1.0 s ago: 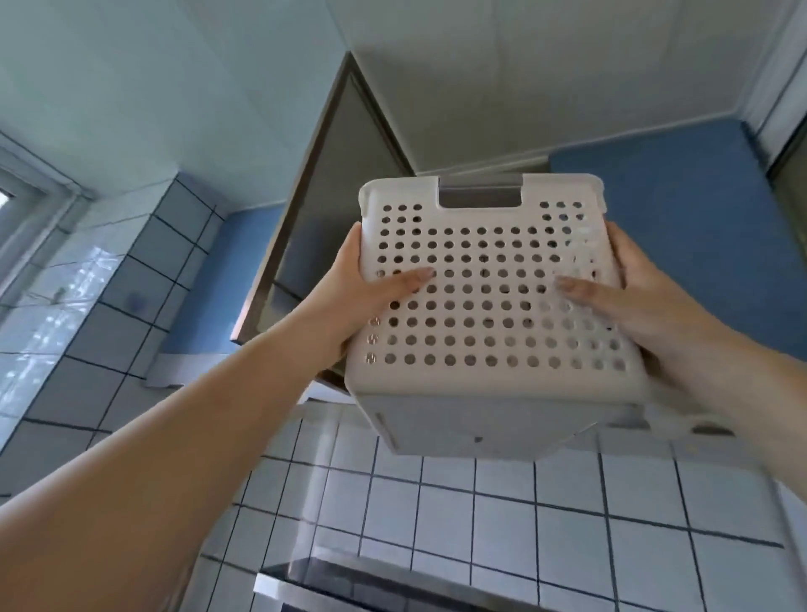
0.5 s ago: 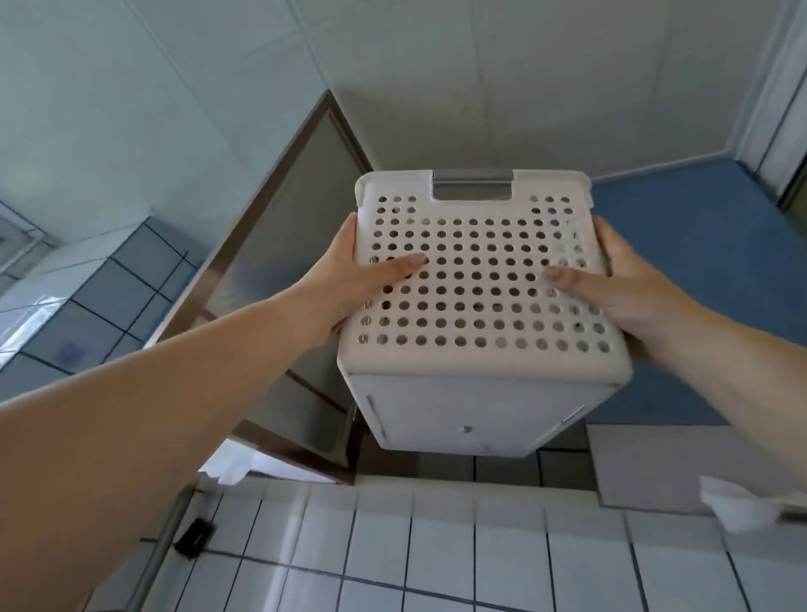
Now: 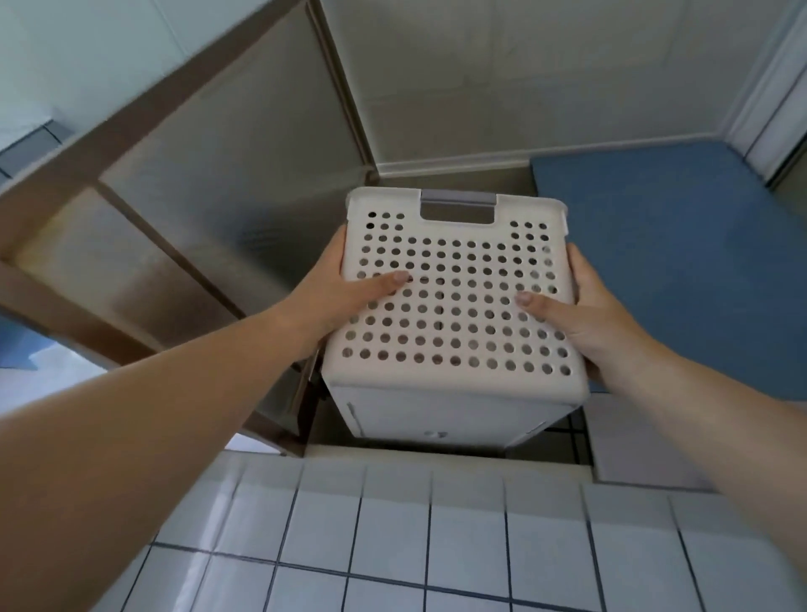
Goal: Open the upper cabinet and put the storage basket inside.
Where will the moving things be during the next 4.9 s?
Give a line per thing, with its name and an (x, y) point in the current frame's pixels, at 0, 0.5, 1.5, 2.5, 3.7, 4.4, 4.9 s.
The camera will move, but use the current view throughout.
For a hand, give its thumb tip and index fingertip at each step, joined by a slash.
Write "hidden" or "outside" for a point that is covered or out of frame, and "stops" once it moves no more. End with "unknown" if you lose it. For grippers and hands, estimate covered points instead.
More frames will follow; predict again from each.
white perforated storage basket: (454, 309) (437, 335) (411, 373) (401, 378) hidden hidden hidden
blue cabinet door with white trim: (208, 221) (208, 221) (208, 221) (208, 221) (448, 282) (445, 301) (441, 302)
left hand: (409, 274)/(383, 228) (398, 303)/(369, 264) (408, 422)/(408, 380) (228, 457)/(205, 450) (484, 519)/(453, 427) (480, 540)/(477, 442) (474, 536)/(477, 446)
right hand: (515, 294)/(535, 242) (486, 315)/(512, 274) (457, 412)/(469, 367) (348, 452)/(338, 386) (504, 572)/(484, 466) (497, 567)/(493, 470) (499, 565)/(490, 478)

